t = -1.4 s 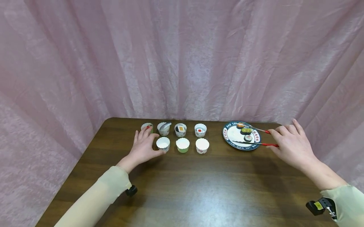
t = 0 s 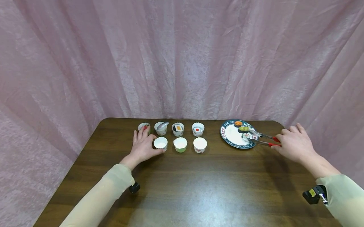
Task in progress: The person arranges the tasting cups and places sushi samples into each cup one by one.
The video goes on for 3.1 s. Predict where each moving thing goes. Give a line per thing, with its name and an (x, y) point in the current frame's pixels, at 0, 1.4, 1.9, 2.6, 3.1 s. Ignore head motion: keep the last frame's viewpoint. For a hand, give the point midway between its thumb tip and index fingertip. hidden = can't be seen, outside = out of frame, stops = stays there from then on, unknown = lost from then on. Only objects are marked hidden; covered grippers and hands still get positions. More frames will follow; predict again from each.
metal tongs with red handles: (266, 139) (263, 140) (260, 137) (238, 130) (207, 128)
white round sushi roll: (246, 136) (246, 135) (243, 133) (220, 128) (189, 127)
right hand: (272, 144) (270, 145) (269, 142) (247, 133) (215, 128)

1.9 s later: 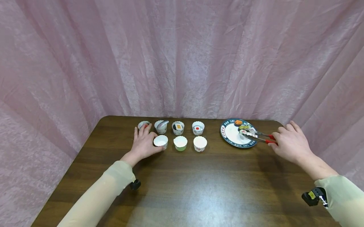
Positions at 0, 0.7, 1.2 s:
metal tongs with red handles: (260, 137) (239, 130) (207, 127)
white round sushi roll: (243, 132) (220, 127) (189, 126)
right hand: (269, 141) (247, 132) (215, 127)

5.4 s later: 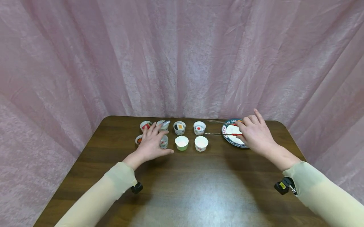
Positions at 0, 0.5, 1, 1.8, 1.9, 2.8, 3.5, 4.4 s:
metal tongs with red handles: (228, 129) (238, 130) (250, 131) (268, 132) (268, 131) (266, 130) (263, 130) (263, 131)
left hand: (169, 141) (176, 142) (179, 142) stops
right hand: (235, 130) (244, 132) (257, 132) (275, 133) (275, 133) (273, 131) (270, 131) (270, 133)

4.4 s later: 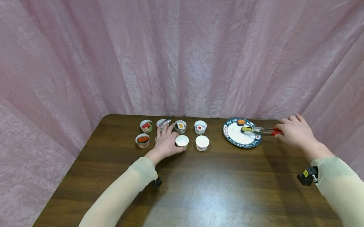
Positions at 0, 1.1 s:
metal tongs with red handles: (266, 131) (233, 127)
green-topped sushi: (246, 130) (213, 128)
right hand: (272, 133) (242, 126)

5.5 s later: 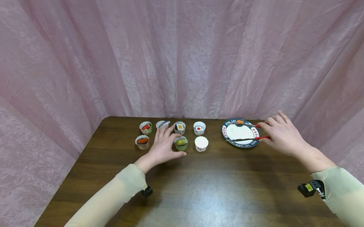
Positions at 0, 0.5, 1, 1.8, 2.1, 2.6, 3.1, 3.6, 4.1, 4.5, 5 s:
metal tongs with red handles: (251, 132) (260, 130) (266, 129) (260, 124) (258, 123) (257, 122) (256, 123) stops
left hand: (181, 144) (191, 143) (196, 142) (198, 143) stops
right hand: (256, 133) (265, 132) (272, 130) (267, 125) (264, 124) stops

